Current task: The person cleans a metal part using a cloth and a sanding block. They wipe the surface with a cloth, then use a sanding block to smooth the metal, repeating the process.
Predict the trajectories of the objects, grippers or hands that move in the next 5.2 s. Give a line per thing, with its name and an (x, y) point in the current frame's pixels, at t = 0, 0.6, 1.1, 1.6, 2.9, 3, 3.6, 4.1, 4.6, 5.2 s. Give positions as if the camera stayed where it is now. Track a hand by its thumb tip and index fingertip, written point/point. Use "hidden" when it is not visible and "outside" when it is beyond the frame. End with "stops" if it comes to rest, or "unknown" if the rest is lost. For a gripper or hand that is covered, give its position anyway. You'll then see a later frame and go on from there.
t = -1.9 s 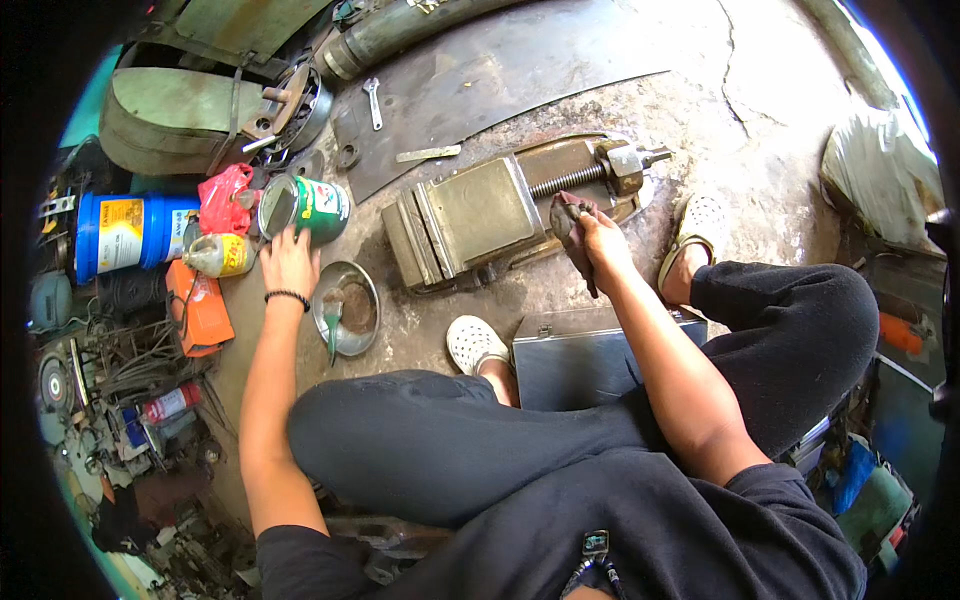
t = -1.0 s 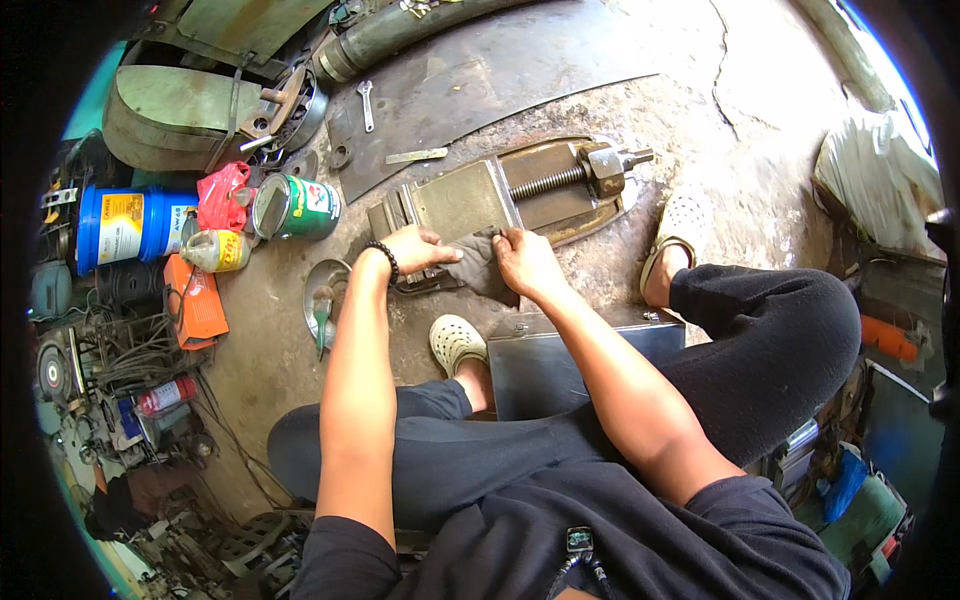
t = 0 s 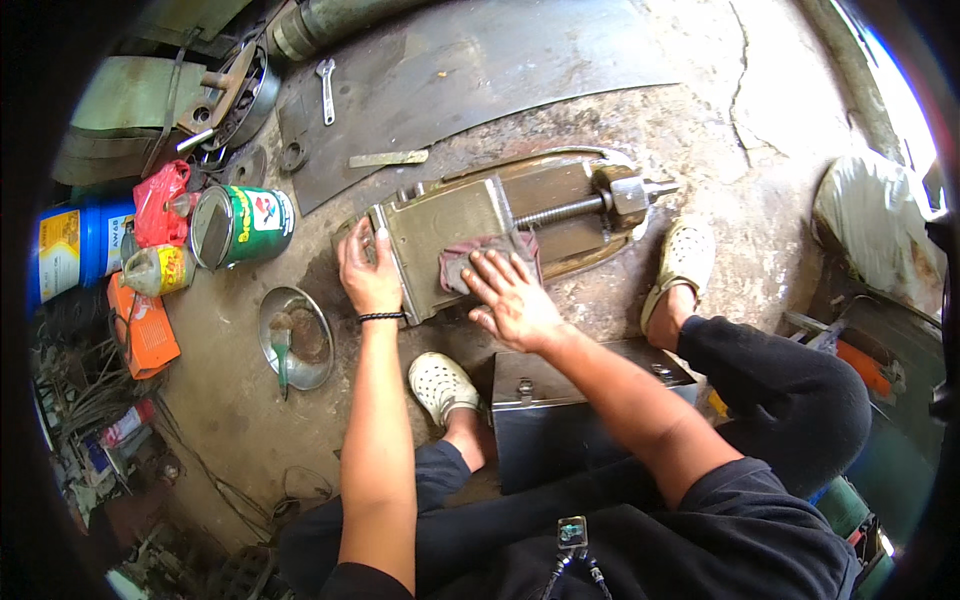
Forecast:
grey and maroon cloth: (483, 261) (470, 231) (491, 268) (487, 233) (487, 199) (502, 241) (513, 184) (448, 191) (391, 200) (442, 259)
left hand: (381, 232)/(364, 220) (351, 228)/(328, 211) (329, 280)/(316, 243) (351, 345)/(336, 323) (341, 395)/(328, 379) (341, 387)/(330, 372) (341, 385)/(326, 369) (332, 398)/(319, 384) (335, 392)/(324, 379) (339, 376)/(325, 361)
right hand: (471, 316)/(468, 268) (455, 282)/(459, 231) (510, 297)/(481, 271) (505, 262)/(500, 222) (503, 228)/(503, 194) (517, 274)/(514, 238) (531, 202)/(520, 176) (469, 197)/(460, 187) (413, 228)/(390, 207) (453, 280)/(424, 263)

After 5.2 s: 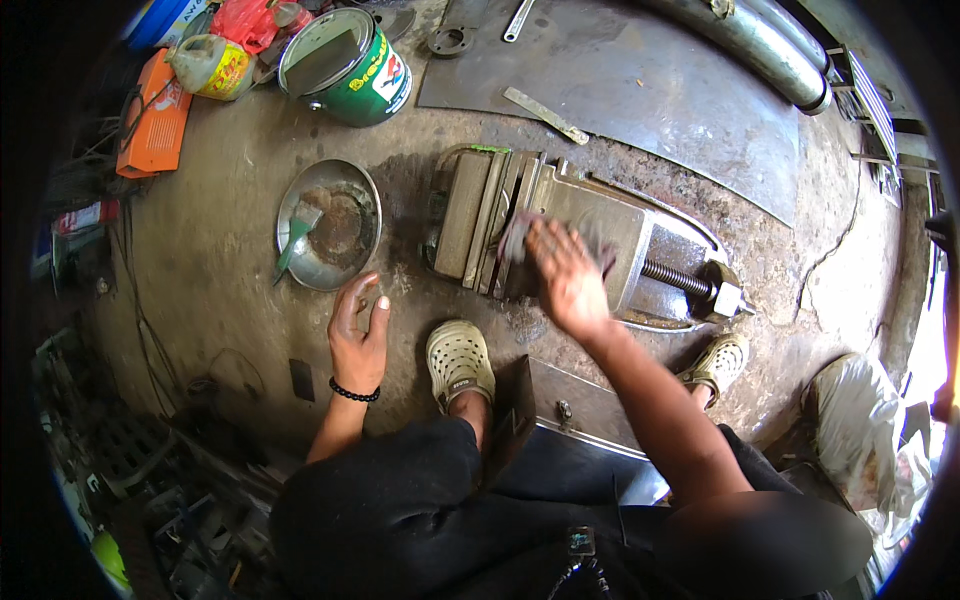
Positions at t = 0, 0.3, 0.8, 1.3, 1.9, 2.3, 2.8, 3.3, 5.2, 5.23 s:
grey and maroon cloth: (552, 243) (555, 231) (576, 297) (563, 260) (548, 239) (584, 254) (527, 248) (528, 243) (616, 110) (616, 110)
left hand: (381, 300)/(373, 274) (385, 293)/(377, 269) (170, 125)/(165, 94) (444, 337)/(459, 231) (393, 341)/(372, 222) (349, 463)/(302, 325) (375, 478)/(364, 315) (376, 454)/(357, 271) (581, 209)/(572, 172) (582, 208)/(572, 170)
right hand: (552, 270)/(530, 234) (546, 262)/(529, 224) (585, 293)/(568, 277) (570, 246)/(565, 226) (529, 273)/(543, 222) (570, 300)/(575, 257) (511, 308)/(517, 263) (537, 295)/(518, 255) outside outside

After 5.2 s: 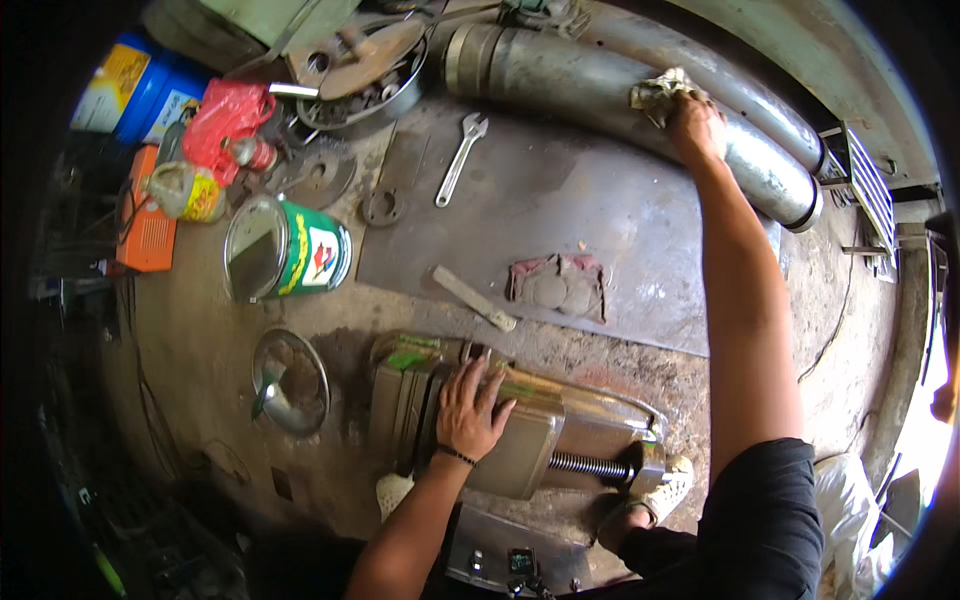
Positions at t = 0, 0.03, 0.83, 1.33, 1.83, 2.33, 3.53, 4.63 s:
stained white rag: (662, 94) (662, 98) (441, 463) (448, 469) (446, 482) (446, 461) (436, 462) (444, 468)
left hand: (508, 401)/(499, 369) (509, 400)/(499, 367) (178, 330)/(156, 283) (273, 423)/(256, 396) (247, 415)/(232, 391) (246, 427)/(232, 402) (265, 432)/(255, 406) (276, 441)/(272, 417)
right hand: (669, 112)/(675, 93) (669, 115)/(678, 99) (433, 443)/(443, 403) (440, 454)/(455, 415) (425, 472)/(434, 435) (444, 434)/(460, 400) (437, 432)/(449, 397) (443, 429)/(454, 394)

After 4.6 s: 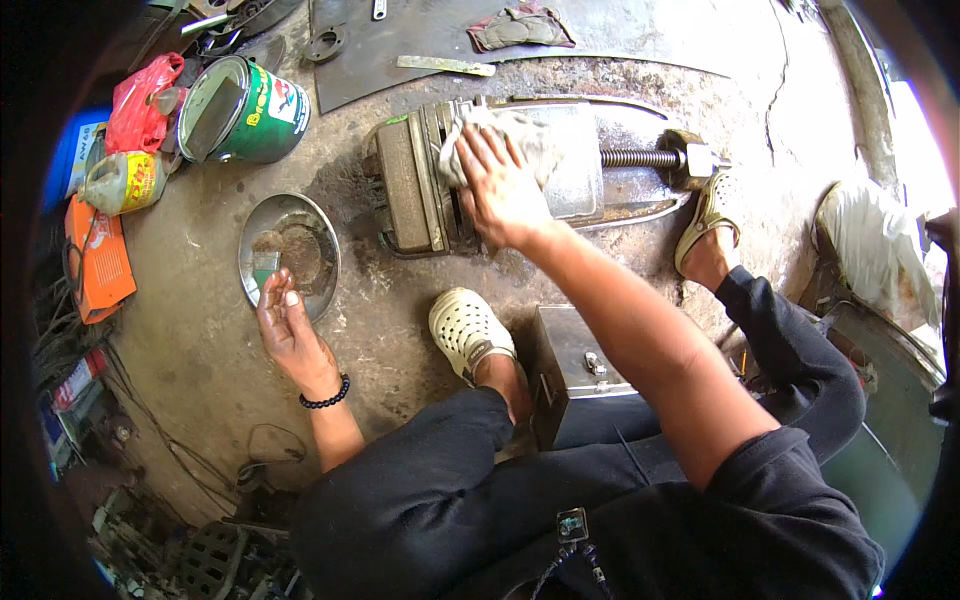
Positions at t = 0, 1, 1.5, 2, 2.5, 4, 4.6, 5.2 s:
stained white rag: (499, 147) (473, 210) (486, 256) (450, 126) (431, 130) (449, 256) (419, 128) (442, 257)
left hand: (286, 294)/(274, 274) (292, 289)/(279, 270) (285, 279)/(273, 260) (282, 283)/(271, 266) (287, 281)/(275, 262) stops
right hand: (473, 190)/(467, 142) (476, 243)/(446, 209) (494, 290)/(466, 256) (460, 171)/(433, 134) (458, 168)/(438, 124) (453, 282)/(437, 245) (422, 156)/(429, 129) (453, 270)/(456, 249)

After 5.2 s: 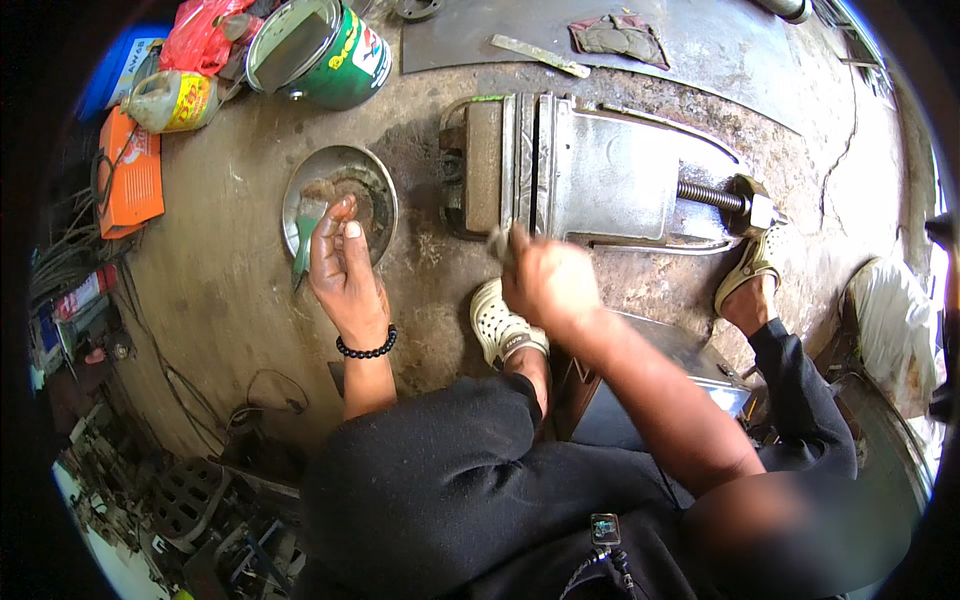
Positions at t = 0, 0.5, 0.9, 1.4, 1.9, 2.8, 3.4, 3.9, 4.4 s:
stained white rag: (506, 243) (533, 185) (530, 232) (619, 169) (624, 207) (575, 259) (598, 199) (595, 206) (589, 222)
left hand: (347, 225)/(340, 202) (344, 216)/(335, 193) (344, 226)/(337, 203) (350, 211)/(349, 186) (351, 203)/(348, 177) (360, 204)/(354, 178) (354, 205)/(350, 180) (345, 216)/(346, 191) (349, 181)/(344, 160)
right hand: (515, 259)/(520, 239) (517, 220)/(519, 174) (537, 276)/(539, 220) (615, 205)/(614, 154) (612, 242)/(616, 192) (571, 285)/(577, 242) (598, 247)/(600, 198) (580, 229)/(582, 181) (571, 247)/(570, 216)

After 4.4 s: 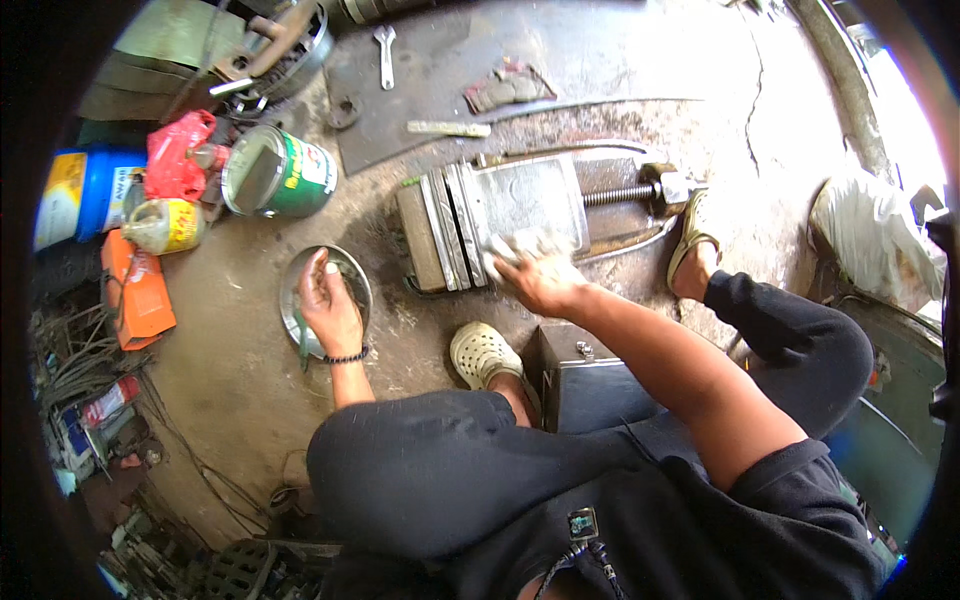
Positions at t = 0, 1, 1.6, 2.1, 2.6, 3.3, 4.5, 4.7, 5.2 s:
stained white rag: (522, 252) (629, 115) (520, 109) outside outside outside hidden hidden hidden
dark rectangular sanding sheet: (255, 177) (255, 177) (255, 177) (255, 177) (255, 177) (255, 177) (286, 168) (544, 90) (622, 124)
left hand: (326, 269)/(319, 254) (655, 127)/(709, 75) (526, 72)/(517, 75) (487, 36)/(479, 51) (516, 157)/(496, 144) (530, 165)/(510, 152) (526, 160)/(514, 153) (517, 156)/(507, 148) (519, 147)/(504, 140)
right hand: (511, 277)/(504, 252) (754, 155)/(755, 66) (847, 193)/(842, 127) (824, 126)/(812, 90) (754, 120)/(737, 72) (461, 11)/(463, 7) (308, 188)/(300, 191) (559, 101)/(561, 83) (639, 133)/(641, 123)

